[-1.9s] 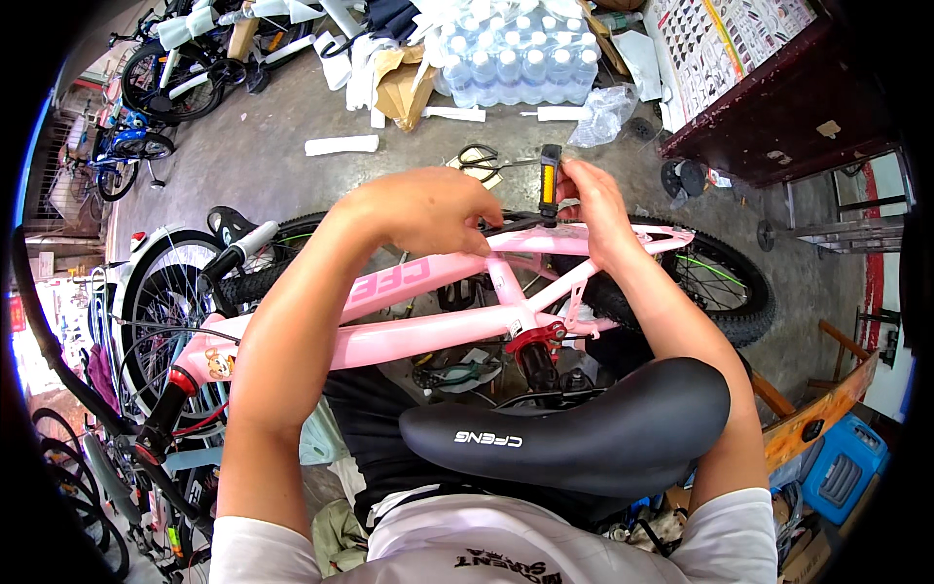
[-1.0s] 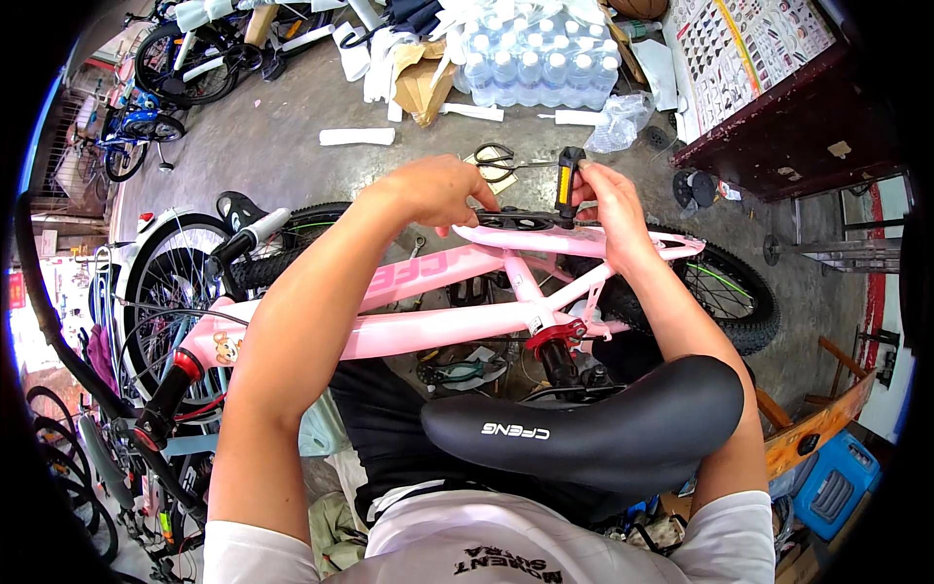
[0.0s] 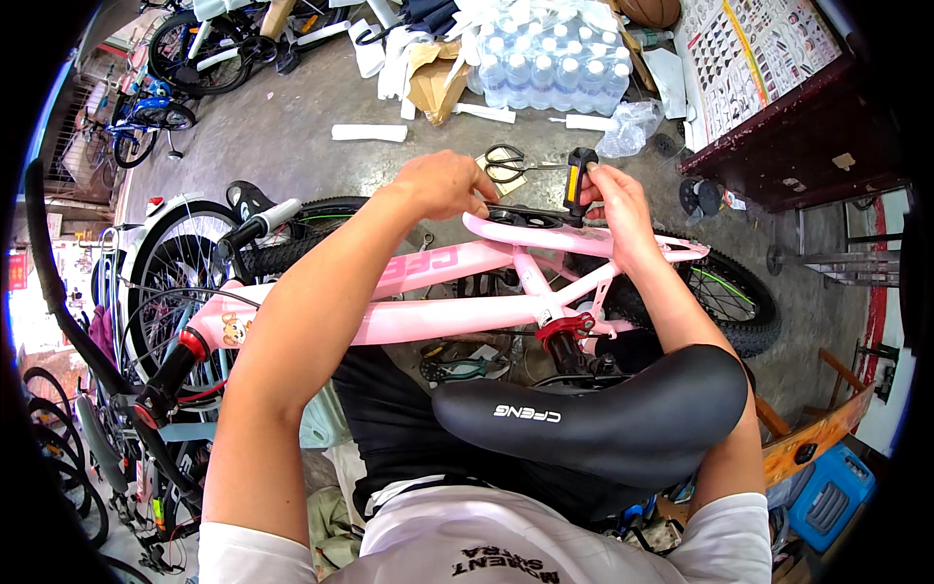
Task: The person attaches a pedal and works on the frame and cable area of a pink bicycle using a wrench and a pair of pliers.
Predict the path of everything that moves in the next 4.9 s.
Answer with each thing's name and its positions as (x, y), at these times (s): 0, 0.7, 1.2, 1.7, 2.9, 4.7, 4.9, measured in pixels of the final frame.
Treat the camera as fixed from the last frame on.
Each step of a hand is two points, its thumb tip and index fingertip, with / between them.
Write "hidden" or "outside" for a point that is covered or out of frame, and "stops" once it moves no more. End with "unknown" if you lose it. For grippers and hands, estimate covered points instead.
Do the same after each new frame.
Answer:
dark metal wrench: (525, 213) (530, 216) (542, 218) (543, 221) (549, 215) (561, 213) (567, 214)
left hand: (481, 216)/(491, 198) (499, 223)/(493, 215) (513, 229)/(499, 221) (513, 231)/(503, 223) (516, 215)/(512, 207) (552, 215)/(553, 208) (565, 202)/(550, 211)

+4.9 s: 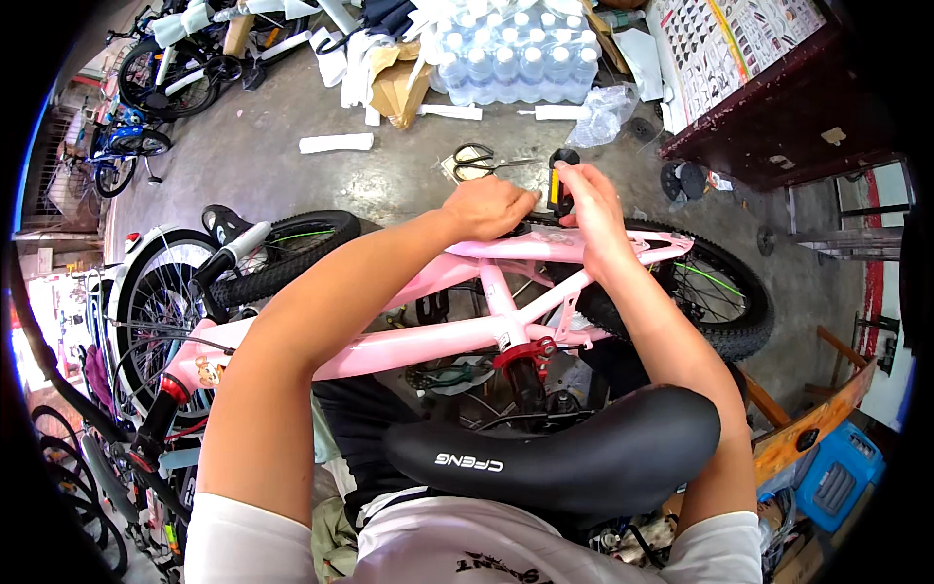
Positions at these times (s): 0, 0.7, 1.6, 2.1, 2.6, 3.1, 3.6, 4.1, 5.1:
black pedal with orange reflector: (559, 181) (554, 178) (557, 178) (557, 182) (557, 182) (560, 184) (558, 178) (565, 178) (579, 178)
dark metal wrench: (534, 216) (534, 214) (526, 211) (531, 213) (539, 216) (543, 221) (521, 184) (555, 190) (621, 206)
pink bicycle: (466, 330) (463, 328) (458, 325) (461, 326) (463, 325) (462, 331) (444, 321) (402, 288) (498, 319)
left hand: (530, 204)/(517, 213) (528, 198)/(508, 211) (508, 219)/(498, 214) (500, 216)/(497, 214) (508, 227)/(507, 224) (533, 232)/(515, 233) (501, 199)/(488, 200) (585, 190)/(580, 173) (577, 173)/(573, 152)
right hand: (560, 165)/(560, 184) (554, 165)/(558, 185) (559, 162)/(555, 179) (562, 167)/(554, 182) (561, 165)/(557, 183) (565, 167)/(560, 184) (569, 162)/(568, 159) (611, 148)/(586, 147) (637, 214)/(648, 215)

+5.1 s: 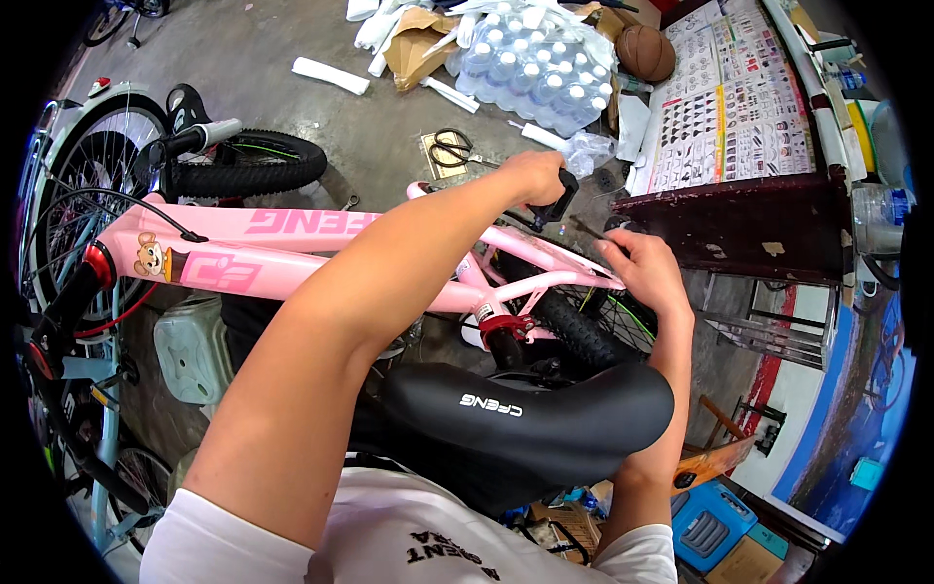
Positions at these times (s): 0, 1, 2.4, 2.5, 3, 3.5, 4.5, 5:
black pedal with orange reflector: (556, 197) (549, 184) (480, 137) (479, 137) (480, 136) (481, 138) (470, 138) (465, 136)
dark metal wrench: (593, 232) (670, 329) (569, 156) (513, 177) (496, 179) (498, 181) (469, 173) (486, 183)
pink bicycle: (451, 295) (457, 268) (422, 257) (421, 260) (418, 261) (421, 264) (411, 257) (412, 264)
left hand: (558, 193)/(558, 174) (545, 173)/(550, 167) (466, 116)/(460, 126) (464, 117)/(460, 128) (466, 117)/(459, 128) (472, 126)/(474, 118) (473, 124)/(454, 122) (472, 126)/(451, 120)
right hand: (606, 242)/(610, 247) (661, 360)/(656, 347) (570, 174)/(566, 161) (533, 192)/(531, 181) (513, 195)/(514, 184) (517, 193)/(529, 191) (464, 188)/(467, 178) (501, 197)/(516, 193)

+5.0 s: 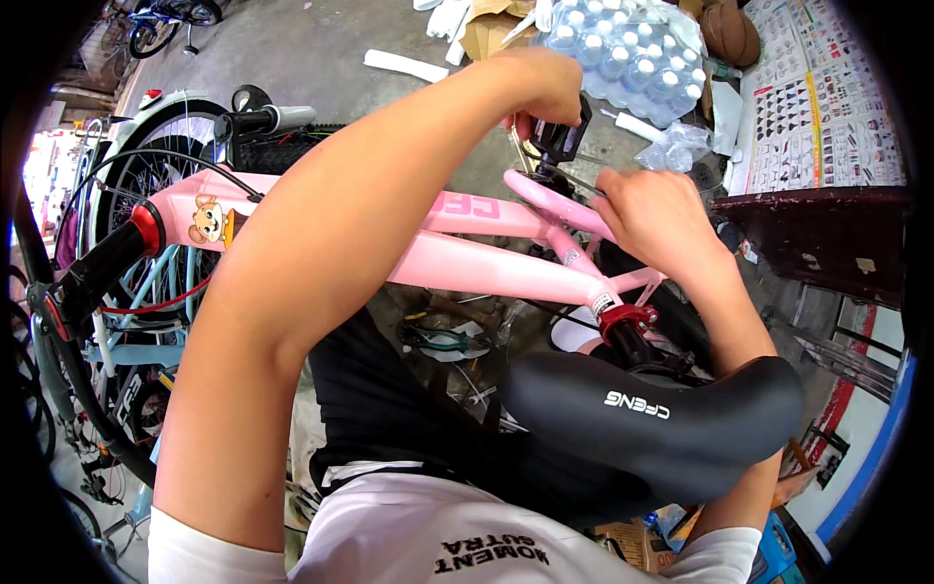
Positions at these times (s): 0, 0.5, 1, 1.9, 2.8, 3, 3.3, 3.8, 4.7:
black pedal with orange reflector: (562, 130) (547, 139) (547, 135) (538, 130) (557, 144) (556, 139) (569, 140) (574, 137) hidden
dark metal wrench: (587, 185) (558, 172) (590, 193) (574, 180) (542, 162) (535, 159) (526, 154) (508, 146) (527, 136)
pink bicycle: (504, 272) (498, 281) (503, 277) (501, 273) (503, 283) (502, 281) (502, 280) (502, 277) (517, 259)
left hand: (569, 119)/(545, 111) (563, 120)/(536, 123) (558, 112)/(535, 118) (551, 109)/(537, 120) (567, 119)/(554, 128) (582, 116)/(544, 122) (614, 130)/(552, 111) (630, 152)/(566, 139) (633, 115)/(554, 122)
right hand: (604, 203)/(620, 198) (563, 181)/(574, 180) (627, 226)/(619, 203) (608, 206)/(608, 187) (535, 192)/(530, 163) (528, 157)/(526, 161) (538, 168)/(531, 153) (545, 177)/(537, 158) (545, 164)/(547, 132)

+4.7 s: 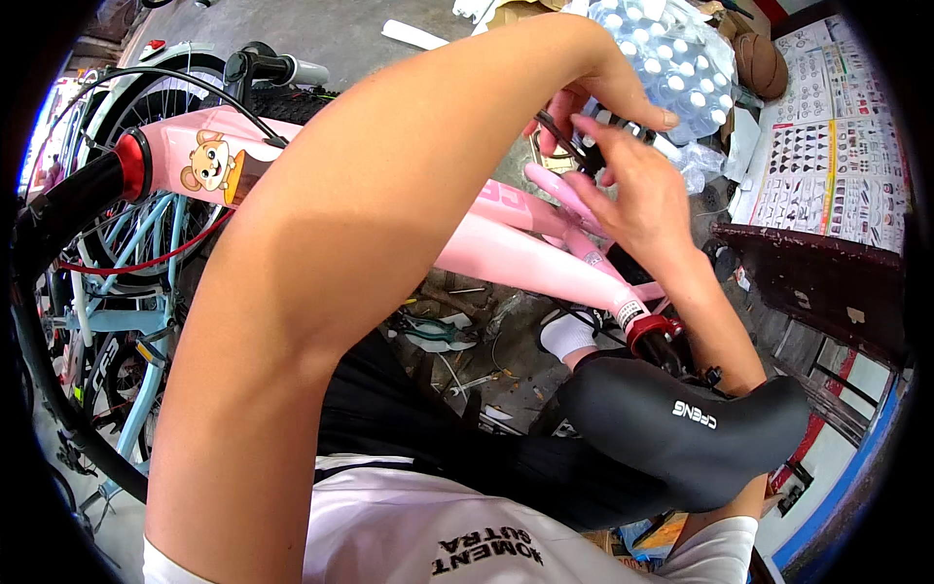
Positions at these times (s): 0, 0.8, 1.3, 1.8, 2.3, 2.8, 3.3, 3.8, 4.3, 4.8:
dark metal wrench: (563, 140) (568, 157) (625, 204) (618, 196) (571, 184) (559, 164) (570, 169) (604, 189) (634, 208) hidden
pink bicycle: (531, 264) (528, 265) (527, 277) (532, 287) (523, 281) (518, 279) (522, 279) stops
left hand: (676, 141)/(587, 128) (691, 170)/(656, 134) (641, 137)/(640, 128) (624, 135)/(620, 130) (625, 129)/(617, 124) (632, 186)/(572, 164) (542, 172)/(531, 156) (648, 197)/(614, 190) (590, 91)/(576, 94) (549, 165)/(584, 162)
right hand: (579, 174)/(588, 141) (571, 172)/(570, 157) (645, 239)/(642, 225) (631, 207)/(616, 187) (596, 199)/(572, 168) (590, 206)/(571, 170) (593, 205)/(597, 189) (621, 198)/(648, 170) (656, 231)/(659, 225) (607, 187)/(601, 176)

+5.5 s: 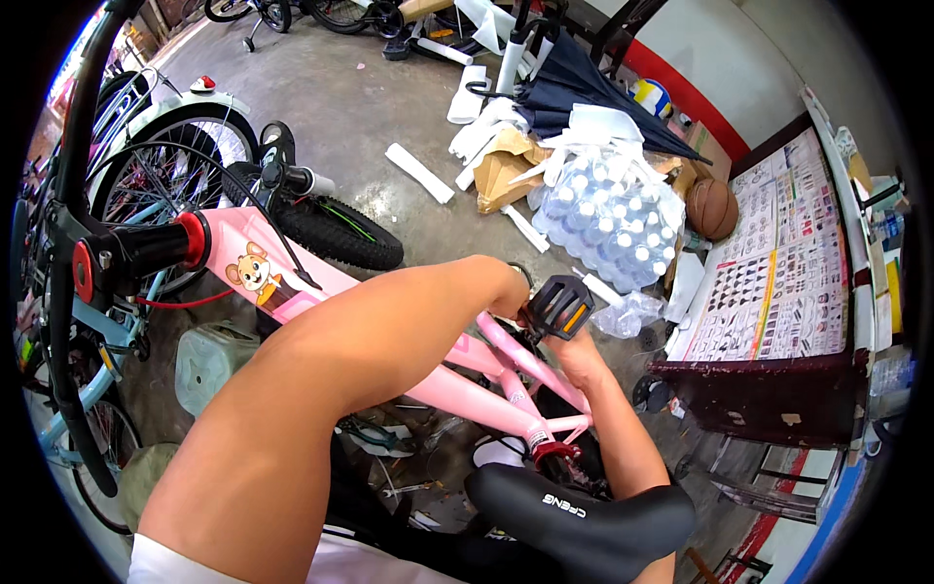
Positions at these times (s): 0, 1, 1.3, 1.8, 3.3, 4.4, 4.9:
dark metal wrench: hidden (547, 322) (578, 346) (560, 341) (598, 320) (581, 353) (583, 357)
pink bicycle: (466, 399) (482, 393) (506, 393) (508, 396) (483, 397) stops
left hand: (507, 323)/(518, 320) (630, 330)/(586, 323) (587, 298)/(594, 296) (532, 283)/(536, 285) (546, 320)/(543, 313) (594, 308)/(608, 290) (564, 306)/(591, 307)
right hand: (534, 331)/(529, 309) (555, 337)/(561, 328) (598, 363)/(602, 354) (555, 347)/(558, 336) (592, 324)/(598, 300) (603, 337)/(594, 341) (613, 368)/(606, 360)

